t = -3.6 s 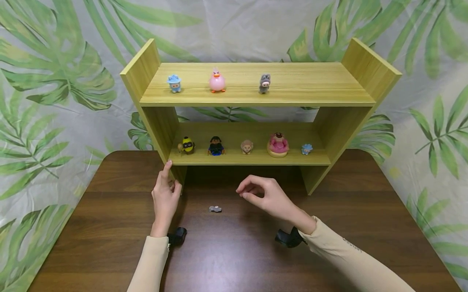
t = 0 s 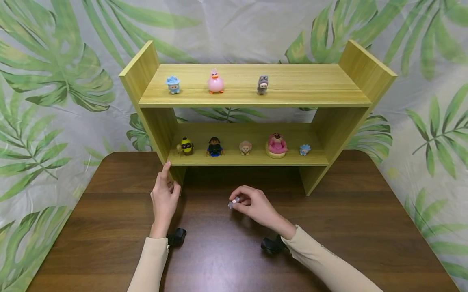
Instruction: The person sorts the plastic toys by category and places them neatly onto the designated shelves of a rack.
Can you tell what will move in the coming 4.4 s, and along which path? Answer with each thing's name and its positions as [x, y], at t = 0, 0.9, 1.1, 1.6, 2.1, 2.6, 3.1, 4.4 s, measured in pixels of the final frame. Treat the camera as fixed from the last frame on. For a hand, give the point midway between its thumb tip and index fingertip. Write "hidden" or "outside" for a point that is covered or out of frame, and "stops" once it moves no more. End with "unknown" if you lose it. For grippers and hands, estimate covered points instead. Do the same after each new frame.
small grey bunny figurine: [234, 202] [250, 194] [253, 189] [265, 176] [278, 159] [290, 140] [301, 121] [308, 84]
right hand: [235, 201] [249, 191] [253, 187] [266, 173] [278, 157] [291, 138] [303, 118] [309, 79]

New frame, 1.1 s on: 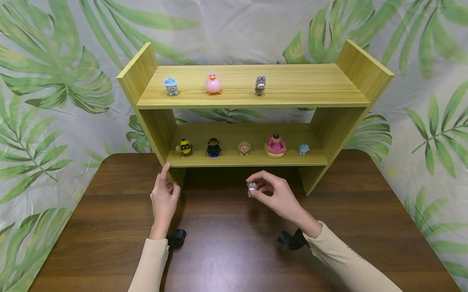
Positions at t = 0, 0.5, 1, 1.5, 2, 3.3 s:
small grey bunny figurine: [252, 190] [263, 176] [276, 159] [288, 140] [299, 121] [305, 84]
right hand: [252, 187] [264, 174] [276, 157] [289, 138] [300, 118] [306, 79]

